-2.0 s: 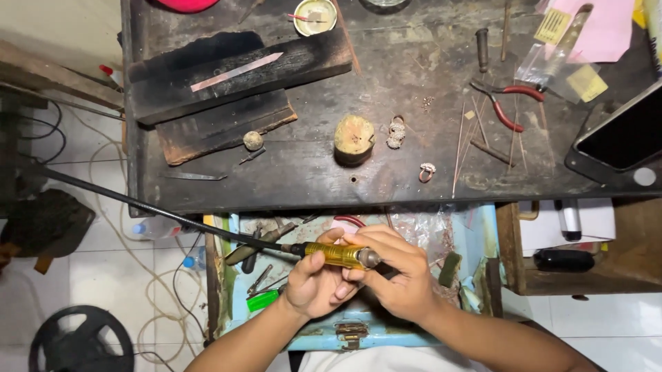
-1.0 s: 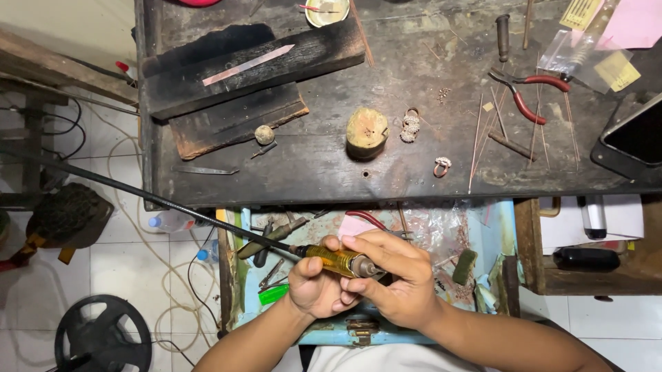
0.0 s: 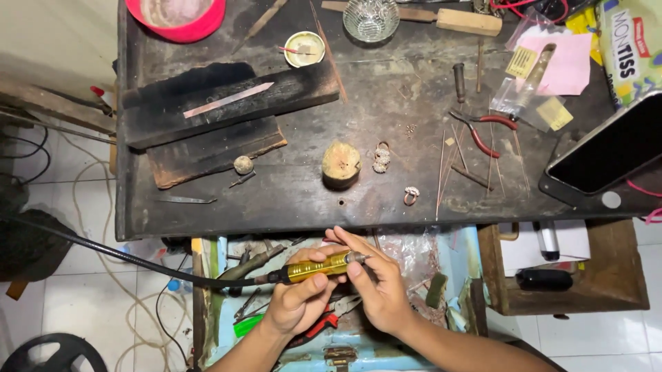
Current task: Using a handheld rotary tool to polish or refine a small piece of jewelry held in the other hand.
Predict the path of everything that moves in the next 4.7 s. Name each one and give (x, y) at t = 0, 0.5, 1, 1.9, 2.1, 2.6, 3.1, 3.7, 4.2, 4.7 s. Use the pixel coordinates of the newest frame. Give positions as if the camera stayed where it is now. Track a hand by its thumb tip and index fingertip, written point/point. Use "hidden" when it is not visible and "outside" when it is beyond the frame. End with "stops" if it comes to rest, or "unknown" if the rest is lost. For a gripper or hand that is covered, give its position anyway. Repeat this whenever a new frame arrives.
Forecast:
gold rotary tool handpiece with flexible shaft: (317, 268) (317, 269) (314, 268) (181, 221) (160, 208) (212, 217) (232, 216) stops
small round brownish lump: (243, 164) (243, 164) (243, 164) (243, 164) (243, 164) (293, 188) stops
left hand: (324, 281)/(321, 258) (324, 281)/(324, 260) (323, 279)/(322, 257) (177, 220)/(186, 206) (150, 207)/(154, 197) (212, 215)/(208, 205) (232, 217)/(224, 207) (238, 220)/(227, 209) stops
right hand: (350, 263)/(338, 231) (352, 264)/(338, 230) (349, 265)/(335, 229) (345, 242)/(346, 222) (254, 197)/(248, 172) (287, 197)/(292, 181) (282, 198)/(283, 182) stops

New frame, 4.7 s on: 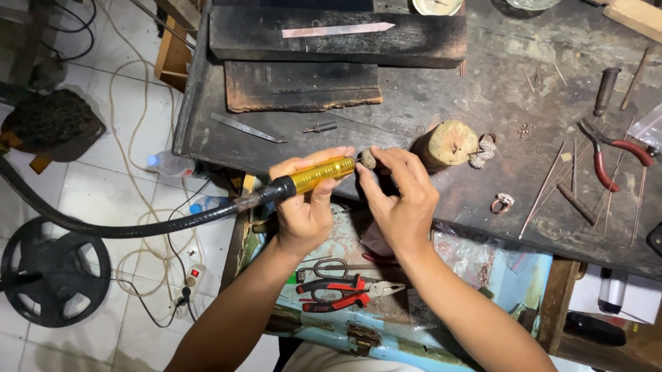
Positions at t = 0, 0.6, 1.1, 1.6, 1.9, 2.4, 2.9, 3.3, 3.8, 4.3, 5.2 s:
gold rotary tool handpiece with flexible shaft: (321, 174) (320, 173) (321, 175) (257, 166) (247, 170) (257, 177) (317, 162) (442, 122) (424, 150) (426, 160) (424, 155)
small round brownish lump: (367, 158) (368, 158) (368, 158) (363, 142) (355, 116) stops
silver ring with flower-shaped cluster head: (502, 203) (502, 203) (502, 203) (502, 203) (502, 203) (506, 203) (511, 203) (518, 170) (479, 134) (482, 136) (480, 141)
left hand: (328, 181)/(312, 163) (325, 178)/(310, 161) (330, 179)/(314, 161) (233, 169)/(256, 152) (217, 172)/(251, 154) (230, 176)/(263, 163) (335, 174)/(322, 151) (470, 135)/(464, 107) (455, 155)/(438, 133) (457, 168)/(446, 137) (456, 161)/(440, 141)
right hand: (363, 165)/(374, 150) (363, 164)/(374, 151) (365, 166)/(374, 152) (361, 151)/(373, 130) (355, 128)/(361, 105) (490, 204)/(508, 206) (497, 207)/(511, 194) (511, 180)/(524, 167) (473, 145)/(488, 129) (477, 150)/(493, 150) (475, 152)/(488, 159)

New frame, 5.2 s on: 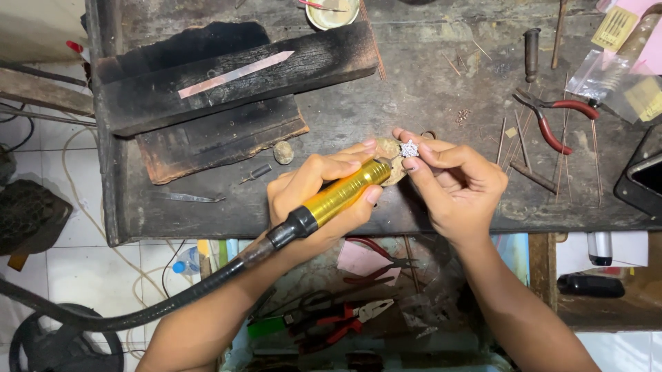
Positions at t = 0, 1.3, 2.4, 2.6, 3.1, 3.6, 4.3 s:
right hand: (408, 162)/(422, 167) (407, 157)/(416, 174) (415, 162)/(426, 165) (413, 159)/(424, 149) (412, 158)/(419, 150) stops

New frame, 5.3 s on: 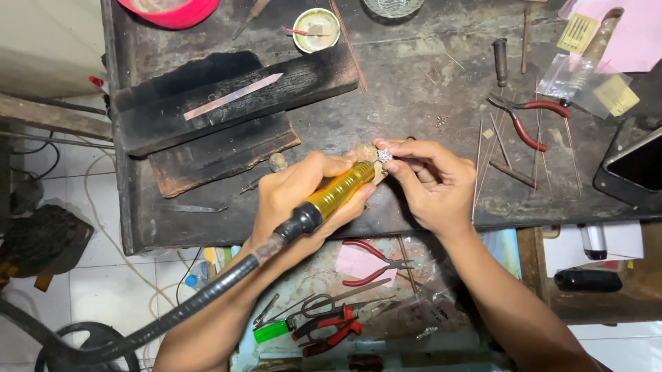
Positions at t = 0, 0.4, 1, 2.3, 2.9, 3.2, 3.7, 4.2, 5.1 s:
gold rotary tool handpiece with flexible shaft: (339, 189) (344, 191) (317, 176) (341, 181) (353, 183) (309, 174) (325, 182) (330, 194) (331, 193)
left hand: (371, 193)/(345, 176) (375, 195)/(350, 175) (345, 168)/(330, 162) (368, 181)/(343, 171) (381, 181)/(359, 172) (341, 168)/(326, 162) (356, 177)/(340, 166) (358, 188)/(341, 178) (359, 186)/(340, 179)

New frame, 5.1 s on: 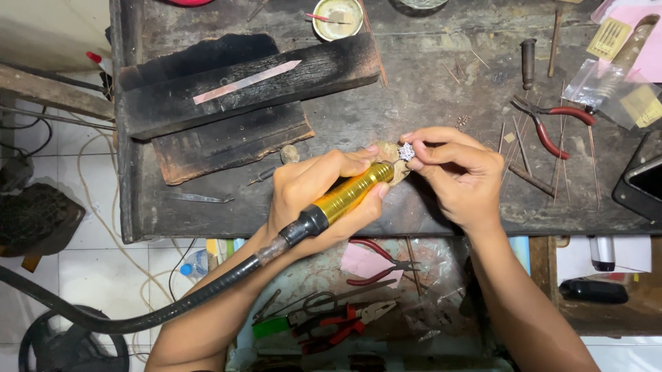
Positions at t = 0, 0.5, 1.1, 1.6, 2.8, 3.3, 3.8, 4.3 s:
gold rotary tool handpiece with flexible shaft: (352, 192) (361, 189) (346, 178) (340, 178) (346, 180) (353, 180) (359, 178) (371, 177)
left hand: (381, 186)/(362, 178) (391, 185)/(368, 174) (380, 175)/(362, 175) (370, 168)/(353, 168) (378, 172)/(357, 172) (385, 176)/(358, 174) (391, 175)/(359, 177) (401, 173)/(357, 183)
right hand: (409, 155)/(413, 162) (407, 158)/(412, 159) (411, 158)/(414, 147) (411, 161)/(421, 145) (411, 162)/(420, 154) stops

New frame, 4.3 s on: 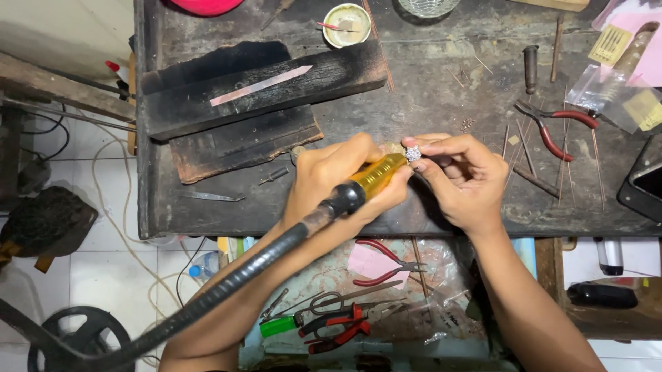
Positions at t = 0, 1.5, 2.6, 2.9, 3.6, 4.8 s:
gold rotary tool handpiece with flexible shaft: (376, 176) (351, 173) (368, 186) (378, 188) (367, 186) (352, 186)
left hand: (405, 172)/(364, 181) (381, 167)/(365, 165) (401, 177)/(377, 170) (402, 176)/(385, 166) (399, 181)/(379, 168) (387, 176)/(366, 170)
right hand: (416, 162)/(425, 156) (415, 158)/(421, 155) (414, 158)/(419, 160) (414, 158)/(419, 161) (409, 155)/(422, 163) (413, 157)/(417, 144)

